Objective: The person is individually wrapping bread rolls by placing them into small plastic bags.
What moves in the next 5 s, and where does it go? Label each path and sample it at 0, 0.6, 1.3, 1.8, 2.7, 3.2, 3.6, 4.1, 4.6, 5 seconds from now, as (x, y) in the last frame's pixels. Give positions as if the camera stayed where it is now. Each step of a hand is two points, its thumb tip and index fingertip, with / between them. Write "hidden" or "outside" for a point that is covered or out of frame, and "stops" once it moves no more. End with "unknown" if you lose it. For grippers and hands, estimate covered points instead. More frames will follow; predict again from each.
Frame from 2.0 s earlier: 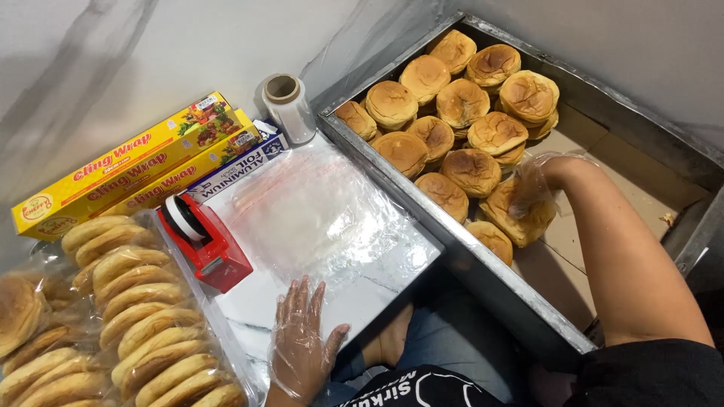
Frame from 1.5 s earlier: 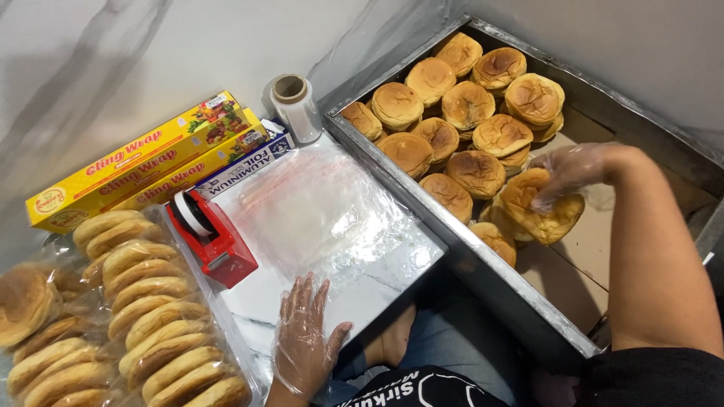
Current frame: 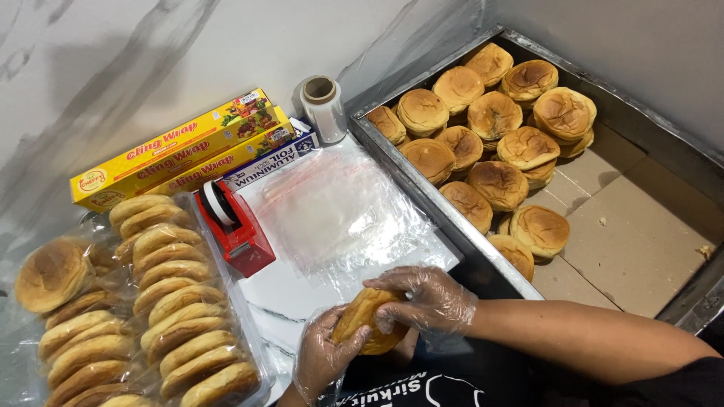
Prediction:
golden bread roll: (371, 320) (371, 311) (356, 311) (348, 317) (354, 321) (357, 323) (358, 322) (358, 323) (358, 316) (359, 310)
left hand: (366, 329)/(360, 309) (357, 325)/(360, 295) (352, 321)/(356, 294) (342, 324)/(344, 299) (349, 327)/(351, 302) (351, 330)/(353, 300) (352, 328)/(354, 299) (352, 327)/(354, 298) (347, 331)/(351, 298) (354, 329)/(349, 303)
right hand: (381, 311)/(366, 280) (383, 307)/(371, 258) (381, 324)/(367, 261) (380, 332)/(362, 270) (381, 333)/(362, 274) (381, 336)/(360, 277) (384, 335)/(363, 276) (384, 336)/(362, 279) (383, 328)/(365, 276) (383, 323)/(365, 270)

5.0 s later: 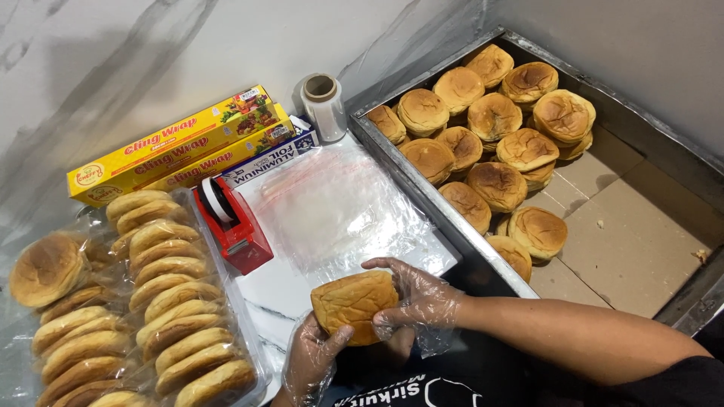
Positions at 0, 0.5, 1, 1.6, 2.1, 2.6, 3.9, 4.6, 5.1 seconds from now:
golden bread roll: (355, 308) (356, 315) (358, 308) (350, 302) (354, 305) (350, 303) (358, 303) (368, 298) (438, 192)
left hand: (350, 326)/(346, 300) (348, 326)/(351, 303) (346, 335)/(350, 296) (345, 323)/(346, 293) (344, 324)/(349, 297) (339, 318)/(345, 290) (347, 313)/(359, 285) (362, 305)/(368, 289) (316, 307)/(322, 279)
right hand: (380, 320)/(362, 267) (380, 319)/(362, 266) (379, 313)/(365, 263) (381, 292)/(370, 253) (383, 272)/(372, 232) (454, 200)/(459, 137) (388, 290)/(376, 255) (380, 296)/(367, 274) (449, 191)/(434, 164)

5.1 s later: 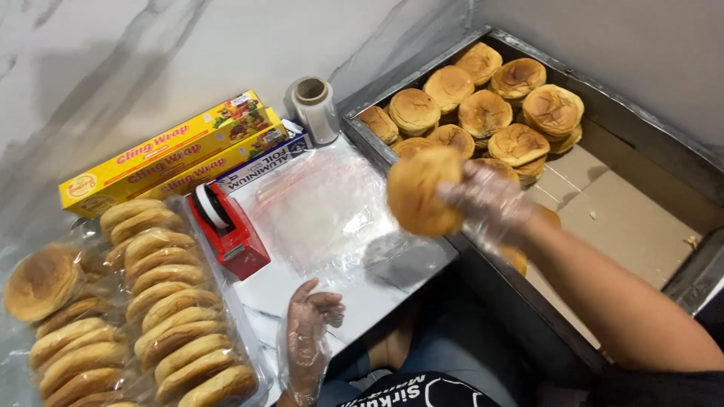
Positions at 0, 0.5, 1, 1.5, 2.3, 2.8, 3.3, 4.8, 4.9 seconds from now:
golden bread roll: (427, 191) (534, 123) (574, 114) (595, 176) (365, 296) (532, 219) (538, 221) stops
small clear plastic bag: hidden hidden hidden hidden hidden (330, 215) (332, 217) (363, 240) (361, 243)
left hand: (311, 311)/(317, 282) (311, 310)/(301, 278) (311, 310)/(291, 276) (309, 311)/(285, 275) (320, 307)/(328, 270) (349, 253)/(328, 227) (323, 259)/(328, 230) (347, 250)/(346, 234) (348, 253)/(350, 239)
right hand: (438, 190)/(423, 164) (546, 116)/(543, 114) (587, 126)/(578, 122) (610, 167)/(598, 149) (387, 280)/(366, 248) (537, 207)/(521, 180) (539, 203)/(517, 168) (433, 221)/(414, 182) (422, 237)/(401, 195)

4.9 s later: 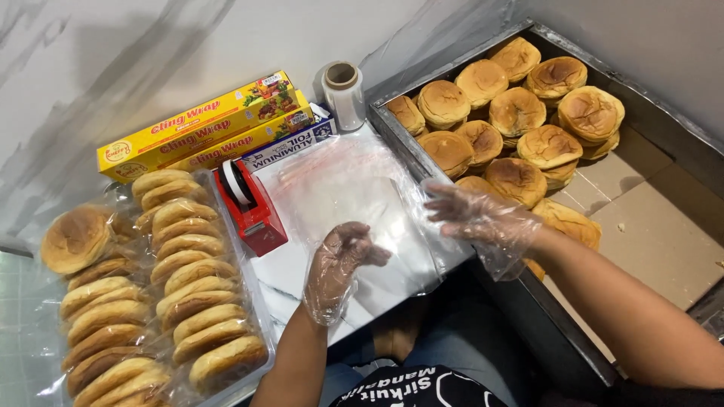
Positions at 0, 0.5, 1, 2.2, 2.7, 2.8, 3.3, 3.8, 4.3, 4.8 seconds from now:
small clear plastic bag: (379, 232) (393, 224) (402, 240) (397, 253) (402, 260) (401, 258) (402, 253) (414, 225) (412, 237) (408, 237)
left hand: (365, 241)/(368, 227) (349, 223)/(342, 210) (376, 236)/(324, 189) (403, 254)/(399, 249) (395, 276)/(379, 276) (390, 270)/(378, 269) (388, 252)/(367, 230) (431, 272)/(403, 227) (411, 265)/(395, 224) (388, 266)/(394, 233)
right hand: (441, 232)/(423, 188) (445, 217)/(428, 187) (431, 246)/(416, 233) (429, 262)/(406, 225) (435, 277)/(407, 225) (435, 280)/(404, 227) (437, 259)/(416, 208) (437, 230)/(430, 211) (430, 267)/(400, 225) (418, 263)/(424, 225)

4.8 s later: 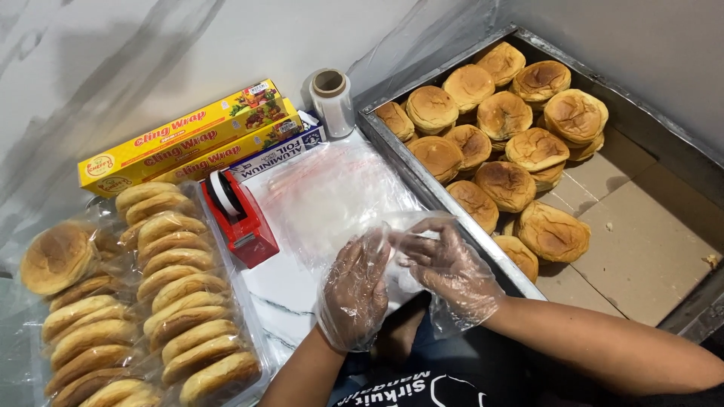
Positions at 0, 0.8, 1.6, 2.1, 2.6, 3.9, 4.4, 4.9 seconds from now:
small clear plastic bag: (399, 249) (387, 268) (402, 273) (401, 293) (405, 293) (380, 250) stops
left hand: (379, 279)/(385, 244) (379, 289)/(392, 264) (405, 302)/(415, 271) (482, 260)/(484, 229) (401, 298)/(400, 261) (371, 263)/(376, 243) stops
right hand: (410, 274)/(414, 236) (393, 318)/(389, 288) (422, 279)/(372, 266) (391, 300)/(373, 251) (391, 315)/(366, 264) (557, 239)/(549, 206) (557, 234)/(552, 203) (560, 233)/(559, 204)

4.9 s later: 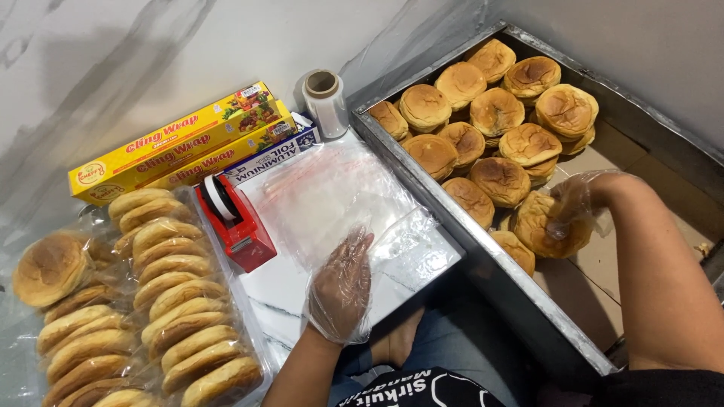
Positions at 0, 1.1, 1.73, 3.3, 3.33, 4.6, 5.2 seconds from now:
golden bread roll: (553, 224) (457, 274) (404, 239) (380, 225) (380, 222) (370, 264) (365, 263)
small clear plastic bag: (371, 244) (366, 239) (364, 240) (380, 241) (379, 238) (382, 266) (378, 264)
left hand: (363, 261)/(366, 242) (360, 258)/(361, 231) (370, 261)/(365, 226) (434, 328)/(442, 282) (433, 344)/(437, 284) (375, 251)/(366, 230) (361, 250)/(357, 232)
right hand: (551, 225)/(550, 196) (466, 267)/(446, 241) (411, 239)/(413, 208) (418, 290)/(405, 222) (416, 283)/(405, 229) (403, 274)/(395, 242) (407, 263)/(391, 230)

